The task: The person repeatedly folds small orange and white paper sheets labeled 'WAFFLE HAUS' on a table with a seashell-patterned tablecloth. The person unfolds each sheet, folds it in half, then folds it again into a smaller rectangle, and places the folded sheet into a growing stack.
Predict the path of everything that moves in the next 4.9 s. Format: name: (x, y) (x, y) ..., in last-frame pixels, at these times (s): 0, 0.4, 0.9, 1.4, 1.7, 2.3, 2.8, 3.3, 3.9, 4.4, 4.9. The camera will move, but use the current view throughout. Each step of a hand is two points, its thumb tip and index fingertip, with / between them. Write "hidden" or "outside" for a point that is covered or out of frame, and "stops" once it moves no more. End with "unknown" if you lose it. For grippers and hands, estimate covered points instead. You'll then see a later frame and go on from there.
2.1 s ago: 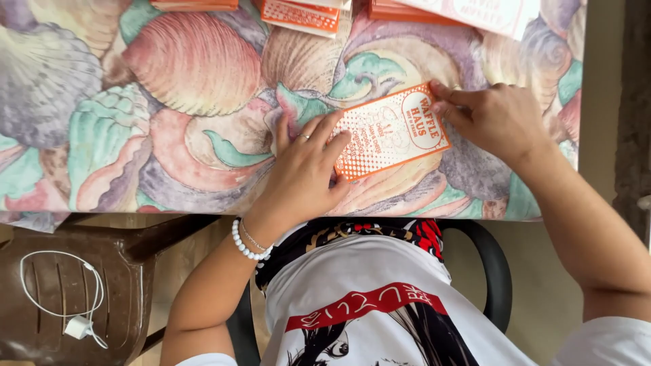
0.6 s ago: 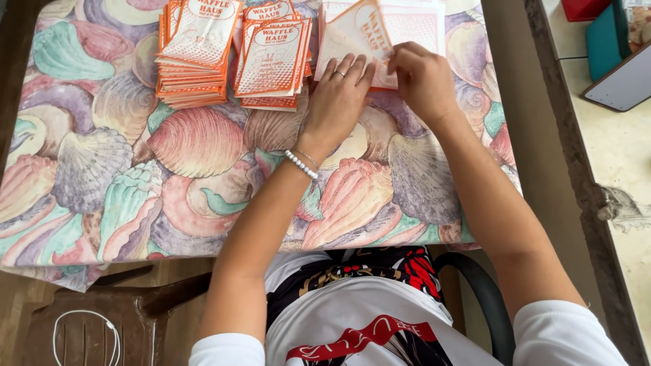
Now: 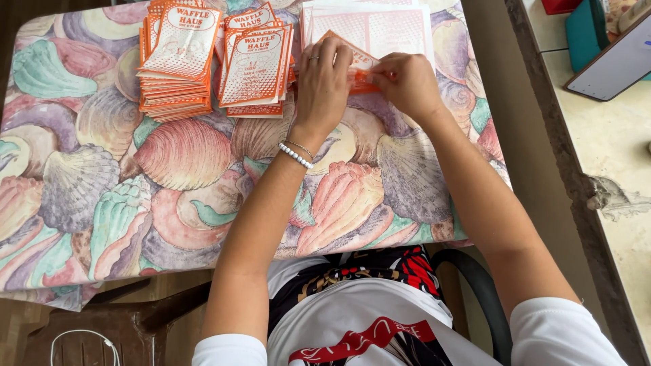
bunch of Waffle Haus paper sheets: (354, 59) (350, 53) (351, 49) (330, 162) (331, 186) (335, 202) (325, 198) (329, 148) (332, 150) (331, 149) (325, 145)
loose white Waffle Haus paper sheet: hidden hidden hidden (351, 84) (351, 84) (362, 52) (295, 95) stops
left hand: (347, 72)/(348, 61) (355, 79)/(348, 96) (381, 106)/(363, 78) (280, 127)/(315, 125) (294, 172)/(287, 162) (296, 190)/(291, 173) (286, 194)/(286, 178) (267, 163)/(269, 148) (274, 165)/(267, 156) (272, 159)/(270, 153) (259, 158)/(264, 150)
right hand: (374, 74)/(370, 74) (374, 66)/(376, 70) (385, 56)/(388, 64) (348, 208)/(348, 209) (392, 130)/(396, 128) (431, 53)/(452, 33) (387, 88)/(404, 49) (397, 129)/(413, 88) (368, 149)/(394, 105) (377, 143)/(393, 120) (385, 137)/(401, 114)

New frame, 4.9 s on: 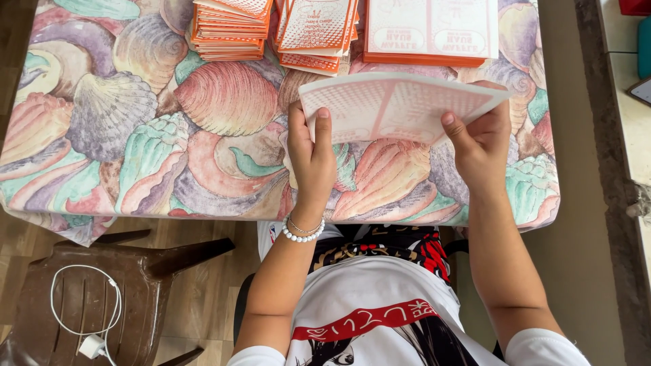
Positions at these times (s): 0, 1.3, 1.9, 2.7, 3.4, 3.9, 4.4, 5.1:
bunch of Waffle Haus paper sheets: (387, 108) (392, 106) (394, 116) (398, 116) (398, 115) (396, 113) (389, 121) (393, 175)
left hand: (320, 108)/(323, 102) (318, 111)/(327, 103) (320, 120)/(329, 113) (322, 122)/(333, 117) (323, 122)/(328, 114) (323, 123)/(328, 131) (324, 135)/(332, 142) (335, 134)/(342, 127)
right hand: (447, 110)/(471, 87) (440, 111)/(471, 73) (448, 115)/(474, 83) (453, 116)/(479, 80) (447, 120)/(469, 86) (465, 113)/(527, 63) (405, 84)/(406, 93) (385, 128)/(381, 120)

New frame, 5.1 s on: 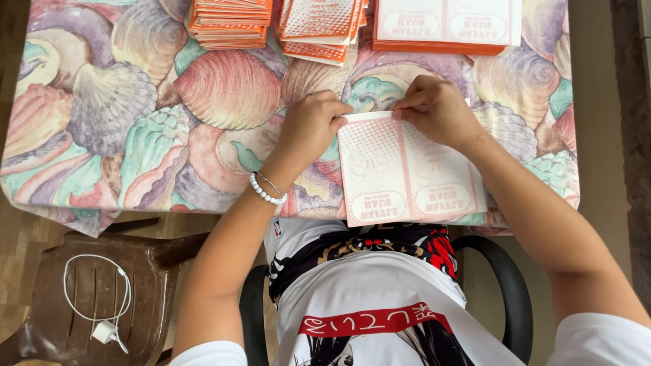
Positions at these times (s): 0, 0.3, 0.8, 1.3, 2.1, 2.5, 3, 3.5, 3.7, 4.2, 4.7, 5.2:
left hand: (343, 122)/(351, 114) (339, 123)/(348, 119) (348, 120)/(354, 123) (350, 123)/(353, 129) (343, 124)/(343, 133) (336, 133)/(344, 129) (349, 147)/(369, 111) (355, 146)/(374, 121) (357, 144)/(381, 115) (380, 132)/(380, 132) (382, 139)/(400, 110) (393, 136)/(411, 111)
right hand: (396, 116)/(393, 107) (394, 115)/(390, 107) (409, 113)/(416, 125) (397, 124)/(401, 127) (400, 122)/(375, 128) (397, 124)/(367, 128) (387, 129)/(381, 128) (407, 122)/(416, 128) (412, 124)/(415, 125) (421, 121)/(419, 121) (433, 111)/(446, 125) (434, 115)/(441, 120)

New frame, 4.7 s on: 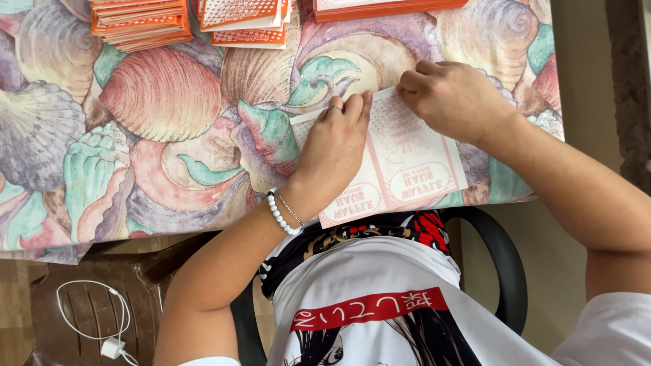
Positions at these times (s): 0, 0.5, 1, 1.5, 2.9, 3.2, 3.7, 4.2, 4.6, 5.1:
bunch of Waffle Haus paper sheets: (374, 155) (374, 154) (370, 154) (370, 150) (413, 138) (370, 123) (357, 182) (349, 192) (342, 181) (346, 183)
left hand: (352, 126)/(368, 91) (365, 121)/(380, 90) (375, 122)/(393, 87) (376, 118)/(391, 82) (403, 93)/(400, 71) (310, 131)/(278, 74) (271, 176)/(283, 206) (275, 161)/(279, 196) (271, 158)/(272, 139) (283, 158)/(276, 132)
right hand: (405, 86)/(422, 99) (407, 90)/(416, 95) (426, 80)/(431, 98) (431, 77)/(435, 97) (583, 125)/(601, 48) (393, 131)/(423, 85) (415, 159)/(531, 74) (274, 125)/(274, 122) (277, 117)/(277, 117) (283, 120)/(280, 123)

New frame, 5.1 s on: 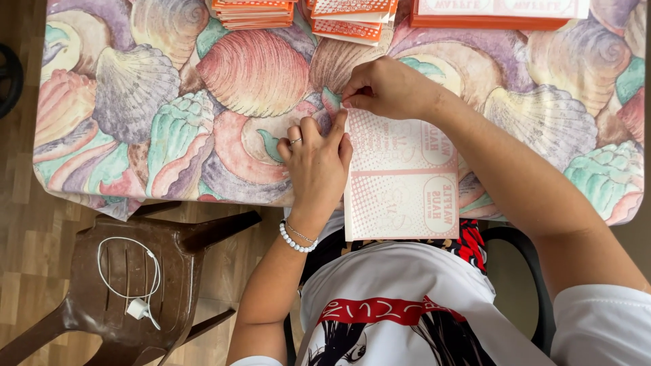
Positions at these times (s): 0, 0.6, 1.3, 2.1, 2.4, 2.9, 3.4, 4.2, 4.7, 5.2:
bunch of Waffle Haus paper sheets: (401, 171) (406, 169) (405, 171) (399, 172) (400, 171) (400, 169) (395, 171) (392, 171) (394, 173) (391, 186)
left hand: (345, 138)/(343, 111) (350, 134)/(346, 112) (349, 133)/(345, 108) (358, 139)/(370, 105) (359, 132)/(366, 101) (365, 138)/(371, 106) (378, 134)/(377, 110) (378, 135)/(389, 106) (382, 140)/(396, 105) (379, 144)/(382, 111)
right hand: (349, 103)/(346, 105) (358, 108)/(345, 112) (366, 117)/(355, 120) (387, 114)/(391, 119) (408, 104)/(424, 110) (416, 112)/(426, 122) (438, 107)/(437, 108) (435, 118)/(405, 106) (443, 113)/(418, 105) (487, 139)/(473, 100)

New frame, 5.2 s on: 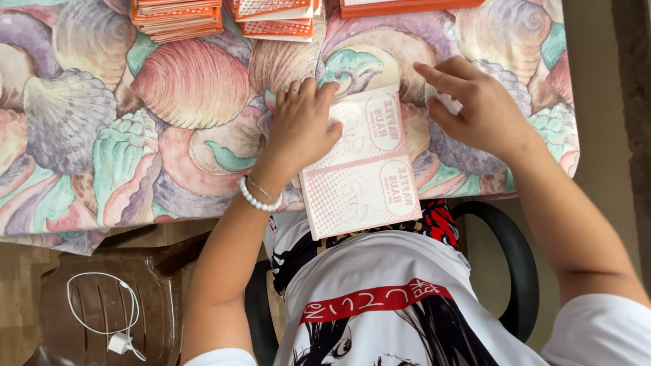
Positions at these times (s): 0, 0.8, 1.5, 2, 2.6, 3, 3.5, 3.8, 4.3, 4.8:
bunch of Waffle Haus paper sheets: (356, 163) (387, 132) (396, 176) (360, 138) (360, 130) stops
left hand: (337, 123)/(335, 89) (311, 149)/(311, 125) (321, 156)/(322, 149) (293, 126)/(302, 122) (328, 179)/(328, 172) (333, 180)/(332, 175) (333, 174)/(322, 140) (337, 180)/(321, 137) stops
right hand: (436, 100)/(416, 64) (399, 128)/(426, 93) (450, 118)/(446, 76) (356, 173)/(353, 149) (336, 173)/(336, 170) (346, 172)/(344, 172) (348, 174)/(342, 177) (347, 171)/(345, 179) (368, 161)/(363, 166) (359, 158)/(347, 165)

